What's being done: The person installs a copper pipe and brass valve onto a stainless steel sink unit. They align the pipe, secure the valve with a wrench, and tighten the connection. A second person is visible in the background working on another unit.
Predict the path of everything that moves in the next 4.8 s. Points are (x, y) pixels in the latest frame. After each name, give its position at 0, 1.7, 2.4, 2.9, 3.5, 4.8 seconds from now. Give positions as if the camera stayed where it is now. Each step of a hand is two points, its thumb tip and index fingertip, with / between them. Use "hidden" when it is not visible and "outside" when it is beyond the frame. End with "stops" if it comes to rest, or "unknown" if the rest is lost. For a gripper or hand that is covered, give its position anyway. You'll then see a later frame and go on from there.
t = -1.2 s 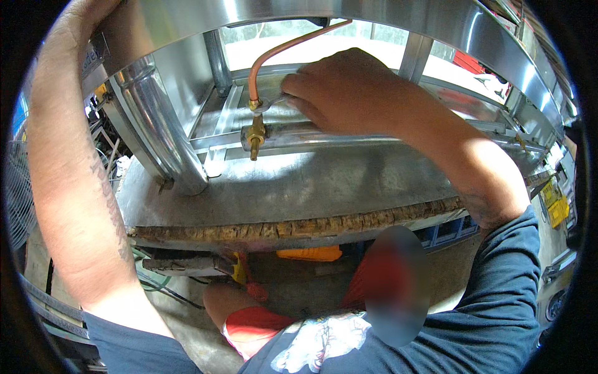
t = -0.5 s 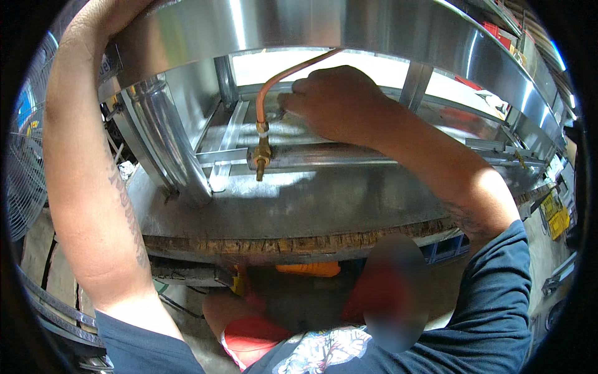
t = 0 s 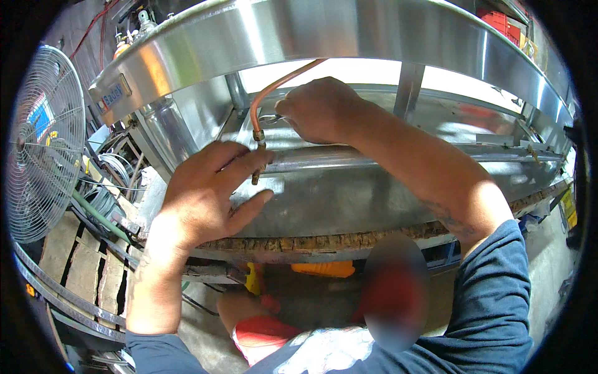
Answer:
silver open-end wrench: (275, 118) (267, 137) (283, 133) (286, 115) (271, 130) (266, 129)
left hand: (262, 193)/(258, 155) (267, 172)/(250, 173) (275, 165)/(256, 167) (272, 162)/(251, 171) (272, 156)/(251, 164) (268, 164)/(248, 176)
right hand: (294, 117)/(293, 114) (275, 131)/(266, 132) (310, 140)/(313, 134) (311, 113)/(306, 110) (274, 131)/(269, 128) (274, 130)/(268, 126)

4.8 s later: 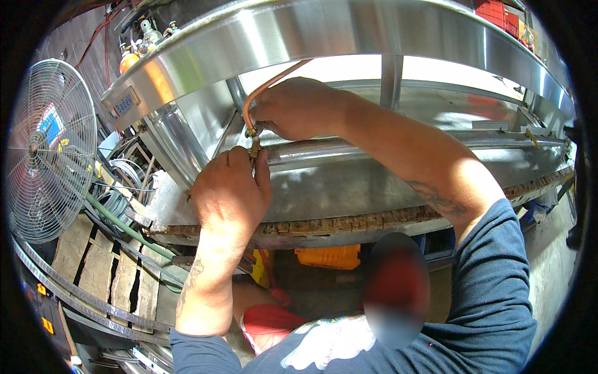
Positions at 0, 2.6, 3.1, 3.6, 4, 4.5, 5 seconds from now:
silver open-end wrench: (262, 126) (271, 120) (279, 124) (287, 127) (277, 114) (268, 123) (271, 123)
right hand: (268, 127)/(263, 124) (284, 113)/(272, 113) (301, 122)/(302, 114) (310, 123)/(306, 116) (283, 120)/(278, 115) (269, 126)/(260, 122) (274, 123)/(273, 120)

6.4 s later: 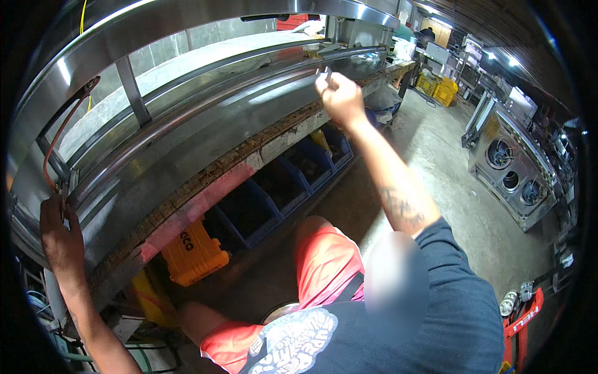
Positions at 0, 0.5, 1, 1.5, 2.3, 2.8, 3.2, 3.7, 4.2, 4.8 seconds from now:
silver open-end wrench: (324, 73) (320, 49) (330, 68) (321, 72) (319, 79) (312, 82) (313, 86) stops
copper pipe with brass nut: hidden hidden hidden (303, 14) hidden hidden hidden hidden (300, 13) (295, 36)
left hand: (62, 204)/(58, 199) (188, 273)/(179, 281) (202, 181)/(196, 186) (215, 222)/(209, 227) (263, 274)/(258, 277) (63, 243)/(56, 231) (35, 264)/(32, 267) (45, 268)/(36, 276) unknown
right hand: (319, 83)/(320, 82) (312, 52)/(322, 51) (315, 63)/(317, 53) (307, 65)/(307, 53) (316, 65)/(309, 59) (313, 66)/(308, 58) (326, 87)/(316, 74) (293, 15)/(289, 9) (289, 10)/(287, 4) (292, 41)/(288, 37)

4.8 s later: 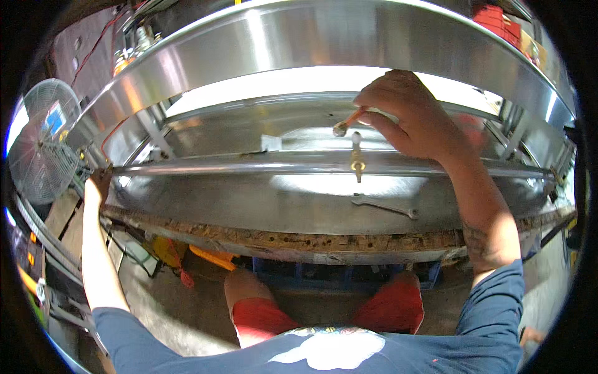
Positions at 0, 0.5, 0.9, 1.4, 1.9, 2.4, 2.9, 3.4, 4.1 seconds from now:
copper pipe with brass nut: (360, 111) (353, 105) (347, 98) (336, 88) (338, 103) (353, 94) (361, 85) (358, 80) (325, 104)
right hand: (356, 121)/(358, 108) (313, 126)/(305, 116) (285, 164)/(271, 130) (318, 116)/(321, 100) (327, 127)/(329, 108) (317, 135)/(325, 119) (313, 136)/(315, 124) (307, 134)/(309, 118) (325, 115)/(326, 88)

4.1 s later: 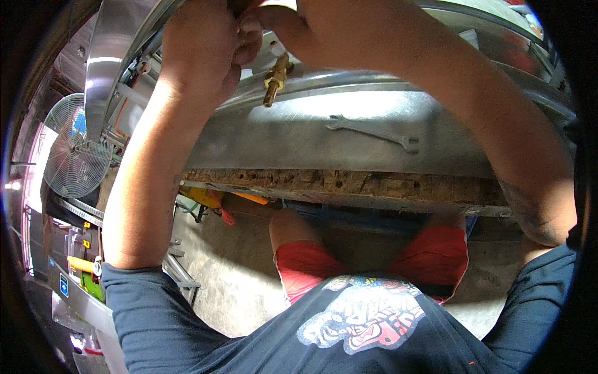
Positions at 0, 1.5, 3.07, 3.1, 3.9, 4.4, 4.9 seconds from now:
copper pipe with brass nut: (246, 7) (242, 2) (252, 7) (248, 9) outside outside (272, 3)
left hand: outside outside outside outside outside (261, 33)/(291, 42) (258, 17)/(297, 49)
right hand: (268, 18)/outside outside (287, 1)/outside outside outside (269, 4)/(295, 3) (237, 9)/outside

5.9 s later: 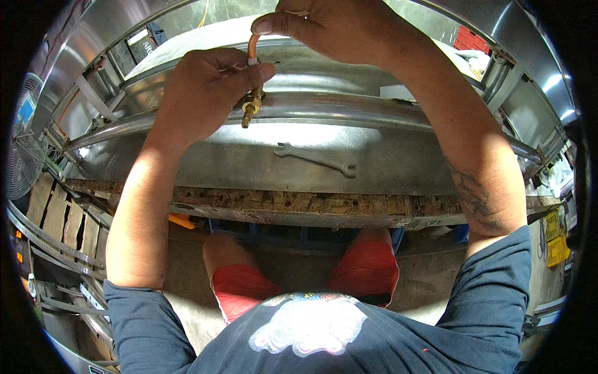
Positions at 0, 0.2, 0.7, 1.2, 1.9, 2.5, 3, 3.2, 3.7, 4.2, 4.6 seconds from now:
silver open-end wrench: (316, 160) (316, 160) (316, 160) (316, 160) (316, 160) (316, 160) (316, 160) (316, 160) (316, 160) (325, 180) (304, 70)
copper pipe with brass nut: (257, 35) (257, 34) (296, 15) (294, 16) (290, 22) (291, 23) (292, 24) (289, 24) (279, 26) (285, 21) (285, 21)
left hand: (270, 68)/(254, 83) (267, 65)/(251, 83) (263, 29)/(258, 33) (274, 23)/(267, 27) (265, 27)/(272, 12) (240, 23)/(261, 11) (246, 26)/(260, 15) (243, 24)/(259, 14) (241, 30)/(258, 16) (263, 75)/(273, 60) (257, 85)/(270, 45)
right hand: (262, 44)/(286, 27) (249, 36)/(291, 32) (272, 78)/(279, 53) (243, 82)/(266, 71) (246, 82)/(269, 70) (262, 80)/(282, 70) (261, 81)/(285, 67) (261, 73)/(280, 64) (273, 71)/(295, 66) (353, 178)/(341, 161) (328, 65)/(329, 61)

